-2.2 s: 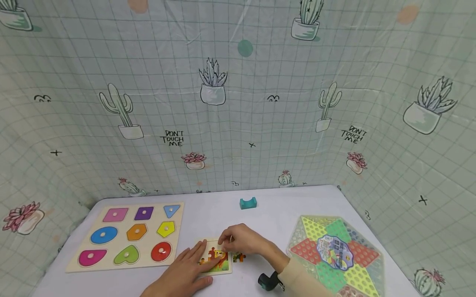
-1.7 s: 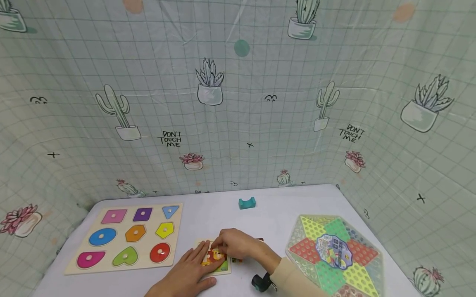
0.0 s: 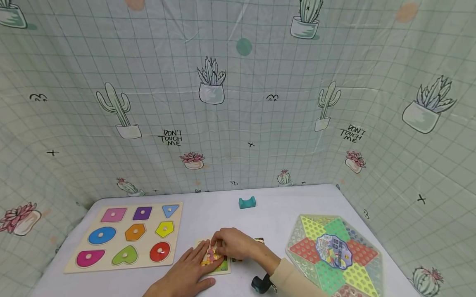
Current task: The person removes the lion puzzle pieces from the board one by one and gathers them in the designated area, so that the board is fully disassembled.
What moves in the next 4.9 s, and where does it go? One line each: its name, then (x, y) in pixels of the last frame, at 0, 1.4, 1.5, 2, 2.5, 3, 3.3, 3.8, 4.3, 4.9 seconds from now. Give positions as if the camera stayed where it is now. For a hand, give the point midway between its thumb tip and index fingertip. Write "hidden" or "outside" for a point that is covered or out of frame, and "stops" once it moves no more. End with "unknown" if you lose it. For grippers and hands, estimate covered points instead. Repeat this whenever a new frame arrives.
lion puzzle piece with red mane: (212, 252) (228, 247) (233, 246) (248, 252) (250, 255) stops
right hand: (216, 247) (231, 237) (236, 237) (250, 243) stops

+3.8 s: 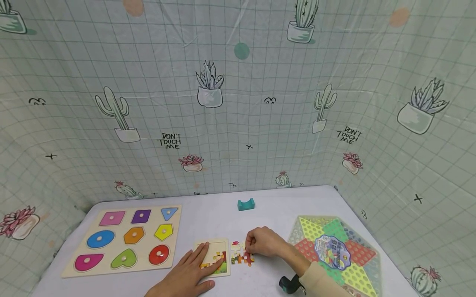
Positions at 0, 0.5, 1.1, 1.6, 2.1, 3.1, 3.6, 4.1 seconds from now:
lion puzzle piece with yellow face: (220, 256) (220, 256) (220, 256) (220, 256) (220, 257) (219, 257) (221, 256) (246, 249)
right hand: (249, 248) (249, 248) (247, 246) (226, 252) (222, 256) (222, 252) (225, 249) (250, 243)

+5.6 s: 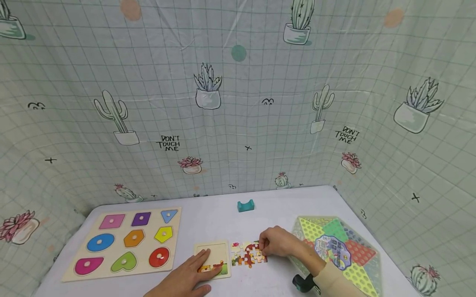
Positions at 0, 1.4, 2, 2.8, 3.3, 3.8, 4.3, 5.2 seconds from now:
orange and green corner puzzle piece: (205, 268) (205, 268) (205, 268) (201, 269) (201, 268) (200, 268) (201, 266) (237, 271)
right hand: (264, 250) (263, 251) (241, 247) (206, 263) (206, 262) (204, 262) (204, 259) (240, 261)

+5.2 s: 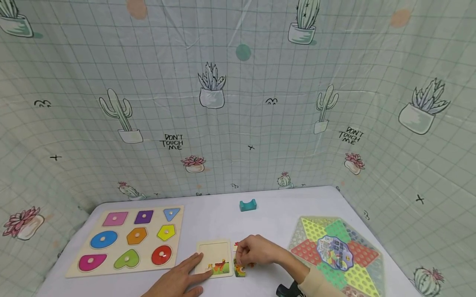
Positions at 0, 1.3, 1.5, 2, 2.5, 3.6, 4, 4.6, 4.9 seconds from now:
lion body and grass puzzle piece: (215, 268) (215, 268) (215, 268) (215, 268) (213, 268) (213, 270) (215, 268) (241, 259) (252, 266)
right hand: (242, 260) (241, 264) (241, 263) (236, 257) (218, 261) (217, 264) (218, 262) (243, 253) (255, 258)

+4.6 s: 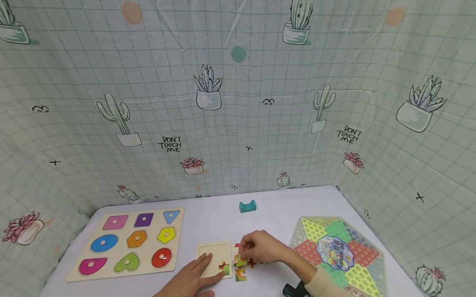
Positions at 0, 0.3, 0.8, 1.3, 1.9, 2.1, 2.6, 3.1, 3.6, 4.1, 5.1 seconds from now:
lion body and grass puzzle piece: (240, 261) (252, 267) (253, 273) stops
green grass corner puzzle piece: (225, 270) (225, 270) (225, 270) (225, 270) (225, 270) (225, 270) (225, 270) (224, 269) (224, 269) (224, 269) (260, 255)
right hand: (243, 254) (254, 260) (257, 265) (256, 266) (255, 267) (255, 266) (245, 261) (228, 266) (226, 266) (225, 262) (258, 256)

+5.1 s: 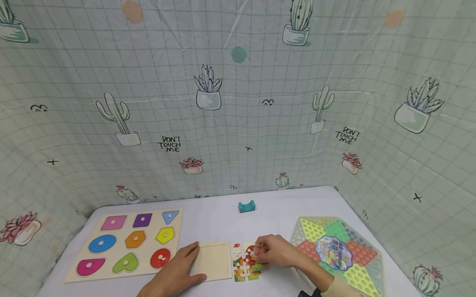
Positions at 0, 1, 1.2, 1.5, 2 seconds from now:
green grass corner puzzle piece: (259, 255) (267, 271) (267, 272) (266, 273) hidden
right hand: (257, 256) (266, 263) stops

